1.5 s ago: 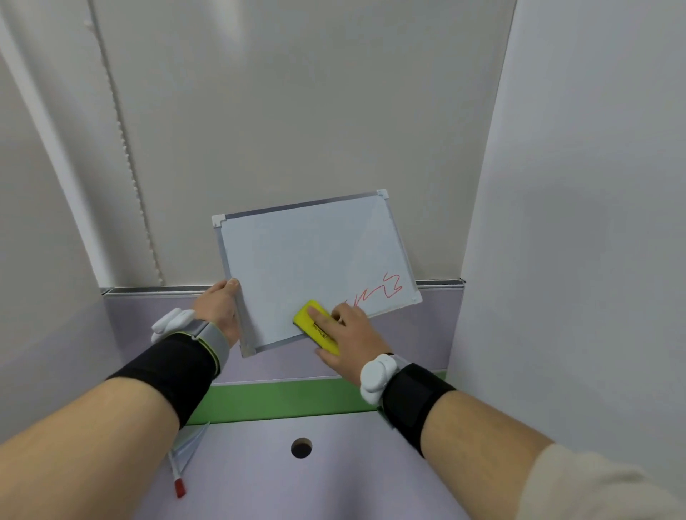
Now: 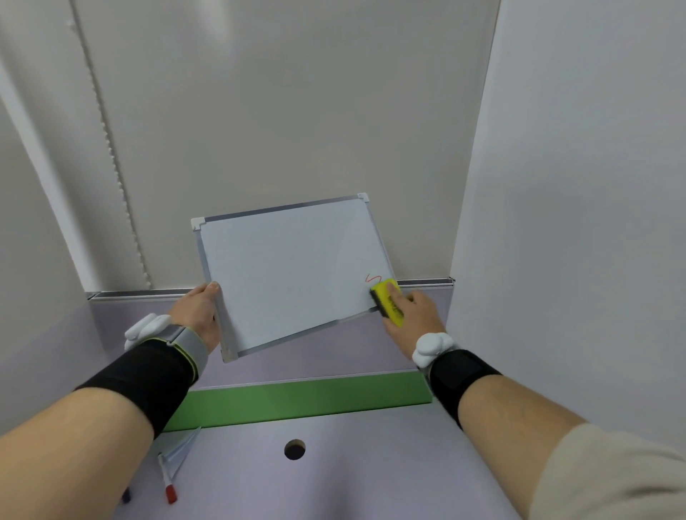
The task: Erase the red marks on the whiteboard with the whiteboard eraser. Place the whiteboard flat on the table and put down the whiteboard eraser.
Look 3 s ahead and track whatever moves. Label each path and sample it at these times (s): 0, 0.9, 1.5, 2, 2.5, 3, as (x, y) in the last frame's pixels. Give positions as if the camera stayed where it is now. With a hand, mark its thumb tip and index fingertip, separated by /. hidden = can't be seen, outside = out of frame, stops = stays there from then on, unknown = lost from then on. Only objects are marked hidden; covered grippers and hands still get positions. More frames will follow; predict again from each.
small framed whiteboard: (294, 274) (297, 277) (300, 278) (316, 303) (312, 365) (320, 515)
yellow whiteboard eraser: (388, 302) (378, 308) (361, 303) (317, 326) (398, 342) (362, 468)
left hand: (217, 287)/(223, 284) (220, 288)/(223, 285) (218, 290)/(220, 287) (232, 309)/(232, 309) (231, 373)/(237, 373) outside
right hand: (385, 317)/(390, 282) (375, 324)/(380, 287) (356, 322)/(363, 282) (312, 347)/(317, 305) (389, 354)/(404, 330) (357, 484)/(364, 461)

